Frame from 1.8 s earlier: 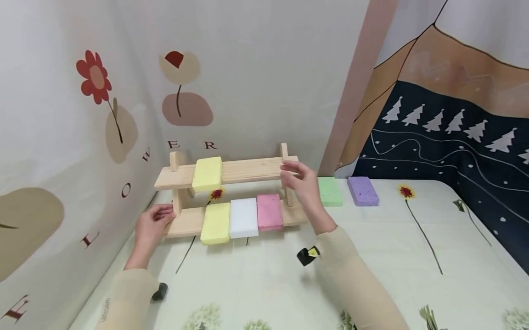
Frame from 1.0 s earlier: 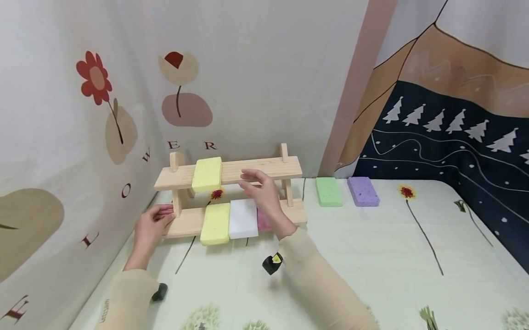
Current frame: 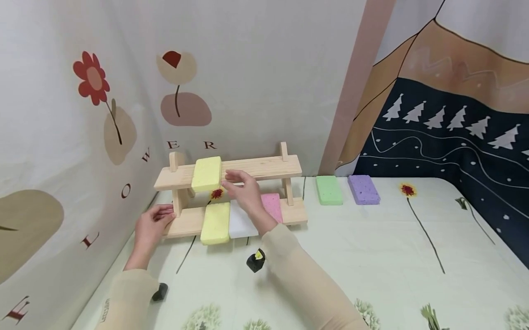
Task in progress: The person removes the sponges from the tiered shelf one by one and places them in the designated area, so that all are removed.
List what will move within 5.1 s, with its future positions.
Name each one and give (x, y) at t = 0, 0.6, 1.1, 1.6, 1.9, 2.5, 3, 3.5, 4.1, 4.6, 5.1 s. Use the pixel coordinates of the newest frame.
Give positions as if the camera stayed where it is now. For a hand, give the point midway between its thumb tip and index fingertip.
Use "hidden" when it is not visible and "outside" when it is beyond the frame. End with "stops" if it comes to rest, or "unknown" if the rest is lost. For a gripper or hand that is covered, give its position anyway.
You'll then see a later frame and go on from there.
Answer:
yellow sponge: (207, 173) (207, 173) (208, 173) (213, 172) (219, 171) (229, 171) (240, 170) (261, 167) (286, 167) (307, 169) (334, 166)
right hand: (216, 177) (211, 175) (212, 176) (217, 177) (222, 176) (233, 176) (246, 176) (269, 174) (293, 175) (316, 176) (347, 173)

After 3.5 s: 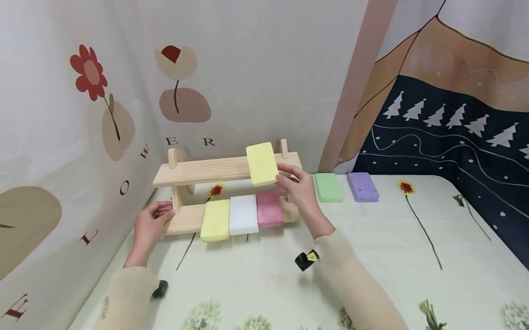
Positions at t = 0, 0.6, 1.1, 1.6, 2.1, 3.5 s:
yellow sponge: (262, 164) (286, 165) (308, 166) (335, 164) (363, 163) (402, 170)
right hand: (269, 171) (294, 172) (317, 174) (347, 171) (376, 170) (411, 176)

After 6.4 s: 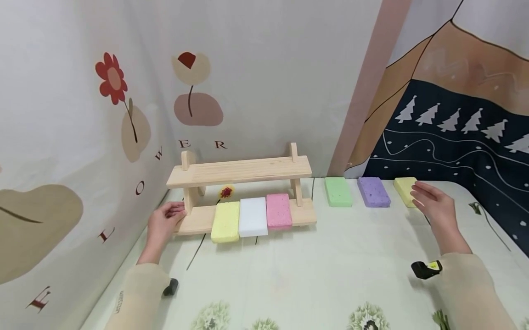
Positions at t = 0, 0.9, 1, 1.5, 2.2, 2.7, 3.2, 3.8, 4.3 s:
right hand: (408, 186) (376, 190) (373, 192) (363, 194) (347, 196) (334, 194) (316, 196) (286, 213) (281, 214)

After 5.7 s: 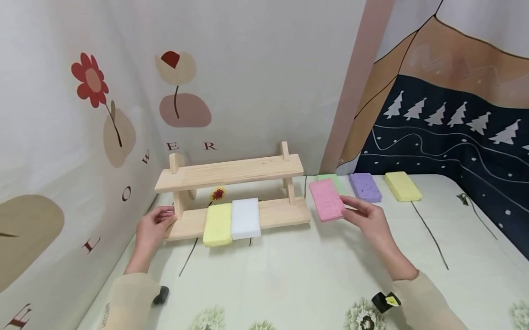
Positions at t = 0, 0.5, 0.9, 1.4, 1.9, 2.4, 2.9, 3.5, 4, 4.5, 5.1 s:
pink sponge: (326, 200) (352, 194) (377, 192) (404, 194) (420, 202) (423, 210) (425, 215) (424, 218) stops
right hand: (335, 203) (362, 200) (387, 198) (413, 200) (428, 208) (434, 214) (436, 218) (442, 223) (443, 223) unknown

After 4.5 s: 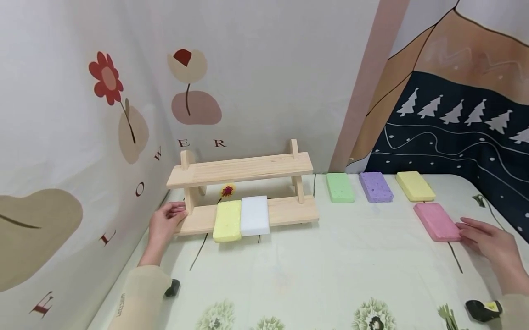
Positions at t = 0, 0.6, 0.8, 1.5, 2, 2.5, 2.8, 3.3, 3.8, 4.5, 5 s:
white sponge: (255, 215) (255, 215) (255, 215) (255, 215) (255, 215) (255, 215) (255, 215) (254, 214) (257, 213) (286, 218) (319, 214)

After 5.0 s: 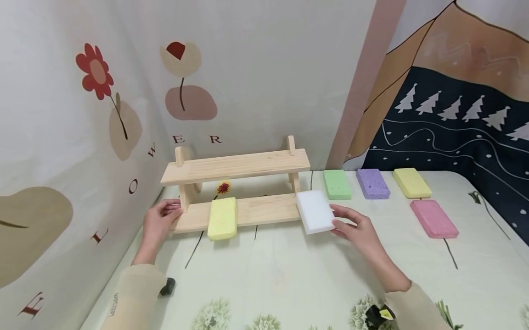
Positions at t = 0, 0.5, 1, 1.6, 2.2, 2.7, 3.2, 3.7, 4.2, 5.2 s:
white sponge: (316, 212) (352, 209) (381, 210) (395, 216) (394, 220) stops
right hand: (326, 213) (361, 212) (388, 215) (402, 219) (403, 224) (402, 222) (407, 225) (408, 215) (386, 198) (324, 195)

